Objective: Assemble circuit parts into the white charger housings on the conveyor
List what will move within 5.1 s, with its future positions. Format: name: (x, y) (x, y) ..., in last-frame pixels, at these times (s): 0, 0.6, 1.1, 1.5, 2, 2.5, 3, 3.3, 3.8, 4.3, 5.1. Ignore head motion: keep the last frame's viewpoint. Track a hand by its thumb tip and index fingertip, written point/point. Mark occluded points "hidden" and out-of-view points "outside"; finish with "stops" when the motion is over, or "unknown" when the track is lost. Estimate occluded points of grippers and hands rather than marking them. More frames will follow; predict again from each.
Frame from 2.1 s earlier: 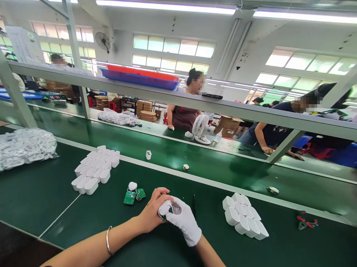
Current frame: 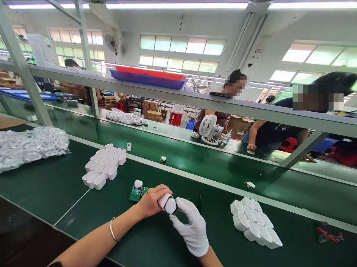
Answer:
white charger housing: (165, 201) (164, 201) (164, 201) (169, 207) (173, 206) (171, 196) (190, 193) (180, 198) (178, 195) (176, 194) (172, 197)
black tweezers: (200, 205) (200, 205) (200, 205) (200, 205) (200, 205) (200, 205) hidden hidden hidden (194, 201) (202, 197)
left hand: (166, 200)/(172, 194) (164, 199)/(172, 193) (169, 203)/(173, 196) (175, 216)/(176, 201) (160, 171)/(161, 160) unknown
right hand: (174, 213)/(174, 201) (173, 212)/(173, 200) (172, 210)/(170, 199) (175, 207)/(167, 197) (175, 200)/(174, 202) (174, 194)/(176, 189) (193, 189)/(189, 189) (181, 193)/(180, 196) (187, 191)/(190, 202) (195, 191)/(195, 196) (200, 192)/(201, 193)

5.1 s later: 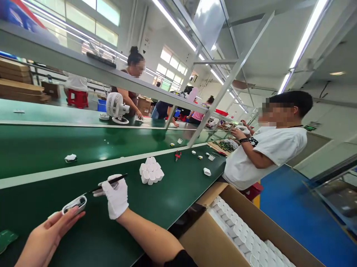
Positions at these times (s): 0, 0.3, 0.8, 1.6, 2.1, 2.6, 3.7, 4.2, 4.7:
white charger housing: (75, 205) (72, 202) (14, 220) (9, 238) (48, 181) outside stops
green circuit board with white cap: outside outside outside outside outside outside (80, 210) (84, 209) (84, 209)
left hand: (74, 209)/(75, 206) (75, 209)/(78, 205) (82, 202)/(85, 202) (85, 203)/(88, 204) (72, 169)/(71, 178) (8, 157)/outside outside/(6, 196) outside (54, 207)/(60, 187)
right hand: (104, 180)/(109, 178) (100, 183)/(106, 183) (100, 183)/(107, 181) (100, 184)/(107, 181) (107, 183)/(105, 183) (76, 228)/(63, 208) (89, 210)/(80, 196) unknown

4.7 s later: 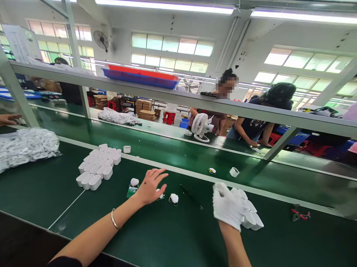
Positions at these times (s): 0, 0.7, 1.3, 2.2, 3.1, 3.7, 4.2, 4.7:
green circuit board with white cap: (174, 199) (175, 198) (181, 192) (171, 195) hidden hidden hidden hidden
white charger housing: (219, 188) (167, 186) (172, 186) (182, 190) (167, 162) (145, 175) (163, 192) (163, 193)
black tweezers: (191, 197) (191, 197) (191, 197) (191, 197) hidden hidden (190, 182) (188, 192)
left hand: (164, 185)/(168, 175) (165, 195)/(172, 179) (160, 195)/(166, 170) (161, 199)/(174, 179) (168, 186)/(170, 174) (159, 185)/(166, 177) (169, 197)/(171, 183) (175, 197)/(172, 181)
right hand: (208, 186)/(207, 184) (174, 198)/(180, 186) (180, 197)/(182, 185) (173, 200)/(171, 189) (173, 158)/(173, 159) (169, 179)/(167, 177) (188, 185)/(188, 189) (183, 187)/(186, 188)

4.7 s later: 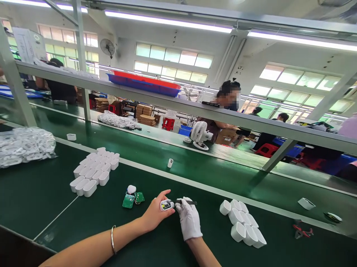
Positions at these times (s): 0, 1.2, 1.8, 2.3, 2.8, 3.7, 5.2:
green circuit board with white cap: (170, 204) (170, 204) (170, 204) (170, 204) (170, 207) (176, 196) (170, 205)
white charger housing: (167, 205) (177, 206) (171, 178) (173, 173) (176, 167) stops
white charger housing: hidden hidden hidden hidden hidden (162, 197) (165, 204)
black tweezers: (187, 202) (192, 204) (196, 220) stops
left hand: (174, 208)/(171, 190) (170, 209)/(172, 187) (156, 189)/(162, 176) (115, 166)/(117, 158) unknown
right hand: (182, 197)/(185, 198) (185, 200)/(188, 201) (172, 177)/(172, 176) (176, 175)/(180, 166) (170, 210)/(169, 201) (175, 201)/(179, 189) (172, 208)/(174, 189)

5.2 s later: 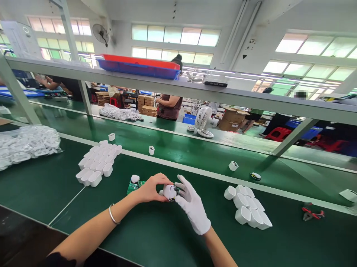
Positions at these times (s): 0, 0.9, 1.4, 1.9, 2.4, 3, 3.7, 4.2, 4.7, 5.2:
green circuit board with white cap: (255, 177) (255, 177) (255, 177) (255, 177) (255, 177) (255, 177) (192, 172) (195, 180) (200, 190) (200, 190)
white charger housing: (168, 191) (166, 189) (166, 186) (165, 186) (167, 194) (170, 185) (161, 178) (164, 186) (168, 195) (168, 195)
black tweezers: (199, 206) (199, 206) (199, 206) (199, 206) (199, 206) (199, 206) (199, 206) (188, 193) (183, 192) (183, 193)
left hand: (169, 201)/(175, 187) (166, 195)/(174, 181) (165, 190)/(172, 178) (162, 190)/(173, 179) (170, 200)/(177, 186) (173, 191)/(175, 178) (167, 176)/(166, 176) (173, 187)/(170, 185) (178, 202)/(173, 198) (177, 200)/(174, 195)
right hand: (174, 195)/(176, 177) (173, 197)/(173, 182) (180, 196)/(180, 185) (176, 196)/(175, 184) (173, 197)/(169, 188) (180, 177)/(177, 181) (193, 171)/(193, 169) (186, 189)/(187, 185) (180, 187)/(180, 188) (179, 189)/(178, 189)

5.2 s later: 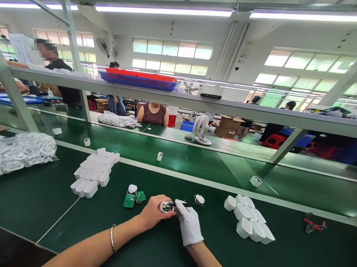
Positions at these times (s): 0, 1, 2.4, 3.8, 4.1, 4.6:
green circuit board with white cap: (199, 200) (199, 200) (199, 200) (199, 200) (196, 203) (175, 210)
white charger housing: (166, 207) (166, 206) (184, 167) (165, 163) stops
white charger housing: (230, 203) (230, 203) (230, 203) (171, 207) (165, 199) (168, 205)
black tweezers: (182, 205) (189, 206) hidden hidden (178, 215) hidden
left hand: (176, 212)/(172, 207) (173, 208)/(170, 205) (158, 191)/(162, 190) (172, 215)/(177, 198) (171, 210)/(172, 191) (170, 215)/(174, 194)
right hand: (177, 200)/(177, 200) (180, 199)/(178, 199) (184, 165)/(183, 163) (171, 214)/(164, 213) (192, 203)/(194, 193) (175, 214)/(177, 205)

